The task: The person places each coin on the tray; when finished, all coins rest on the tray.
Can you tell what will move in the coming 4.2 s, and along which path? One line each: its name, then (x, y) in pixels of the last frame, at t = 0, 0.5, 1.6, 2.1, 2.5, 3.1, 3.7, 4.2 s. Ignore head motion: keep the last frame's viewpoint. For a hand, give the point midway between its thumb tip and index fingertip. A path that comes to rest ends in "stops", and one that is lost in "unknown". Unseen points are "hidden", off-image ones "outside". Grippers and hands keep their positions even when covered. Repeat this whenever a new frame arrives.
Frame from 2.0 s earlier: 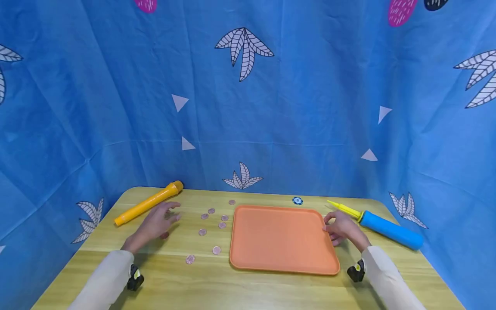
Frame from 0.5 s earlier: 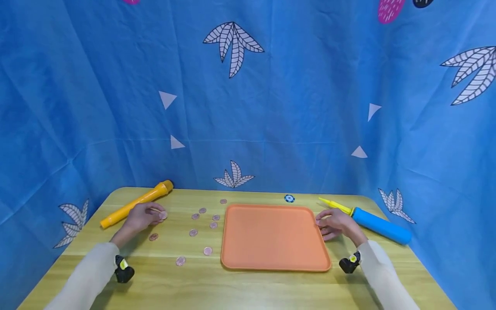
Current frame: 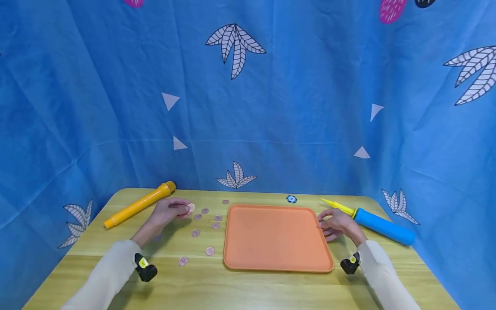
copper coin: (191, 208) (221, 208) (255, 215) stops
left hand: (192, 205) (222, 205) (257, 213) (258, 213) (255, 210) (235, 194) (201, 194) (176, 214)

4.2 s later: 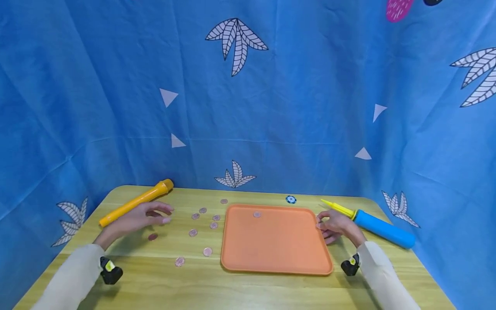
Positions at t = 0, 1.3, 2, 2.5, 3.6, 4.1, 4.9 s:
copper coin: (153, 237) (154, 237) (161, 234) (165, 231) (215, 212) (241, 214) (254, 222)
left hand: (173, 213) (160, 231) (168, 229) (170, 230) (217, 209) (242, 211) (257, 219)

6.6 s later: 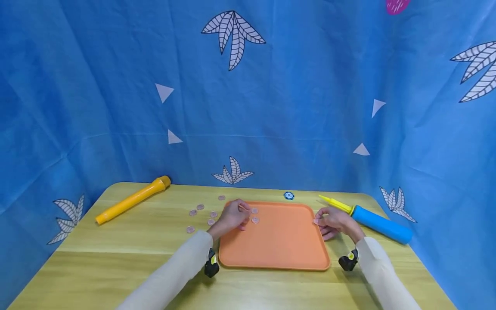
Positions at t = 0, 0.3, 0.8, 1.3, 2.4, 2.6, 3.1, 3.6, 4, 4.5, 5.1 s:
copper coin: (193, 213) (193, 213) (193, 213) (193, 213) (193, 213) (193, 213) (193, 213) (192, 214) (192, 216) (209, 217) (228, 217)
left hand: (251, 211) (236, 196) (205, 191) (198, 199) (197, 213) (198, 213) (197, 213) (196, 213) (194, 213) (211, 213) (229, 214)

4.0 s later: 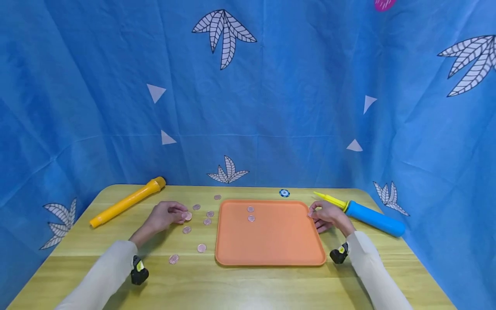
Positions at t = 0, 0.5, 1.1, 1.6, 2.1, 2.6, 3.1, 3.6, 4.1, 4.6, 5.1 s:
copper coin: (188, 216) (205, 217) (223, 216) (237, 218) (249, 226) stops
left hand: (189, 213) (206, 213) (225, 214) (239, 215) (250, 222) (254, 225) (251, 226) (252, 227) (251, 224) (228, 205) (204, 201)

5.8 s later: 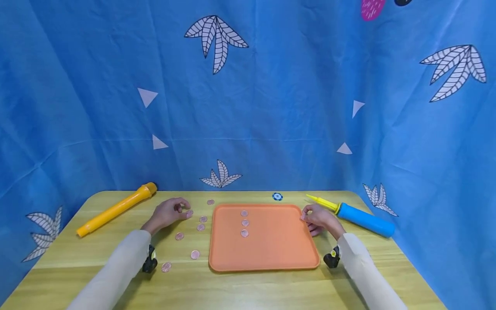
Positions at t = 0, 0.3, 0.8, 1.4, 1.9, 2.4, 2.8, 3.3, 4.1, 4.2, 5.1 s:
copper coin: (189, 212) (188, 213) (186, 212) (189, 209) (213, 214) (237, 233) (244, 245) stops
left hand: (194, 211) (192, 212) (190, 212) (194, 207) (217, 212) (239, 229) (247, 241) (245, 242) (235, 221) (232, 217) (188, 214)

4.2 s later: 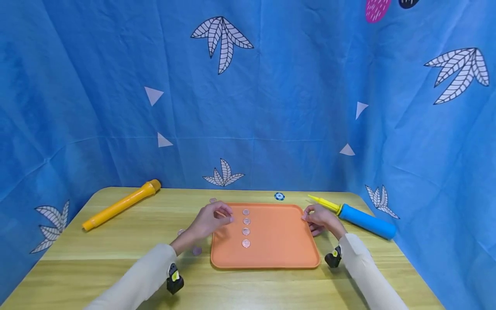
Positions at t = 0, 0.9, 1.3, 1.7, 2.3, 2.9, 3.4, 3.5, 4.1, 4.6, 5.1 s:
copper coin: (181, 232) (181, 232) (181, 232) (181, 232) (181, 232) (186, 230) (216, 229) (221, 230) (240, 244) (244, 253) (246, 255)
left hand: (234, 215) (191, 212) (188, 224) (187, 229) (187, 231) (191, 227) (219, 224) (224, 226) (244, 239) (248, 250) (248, 252)

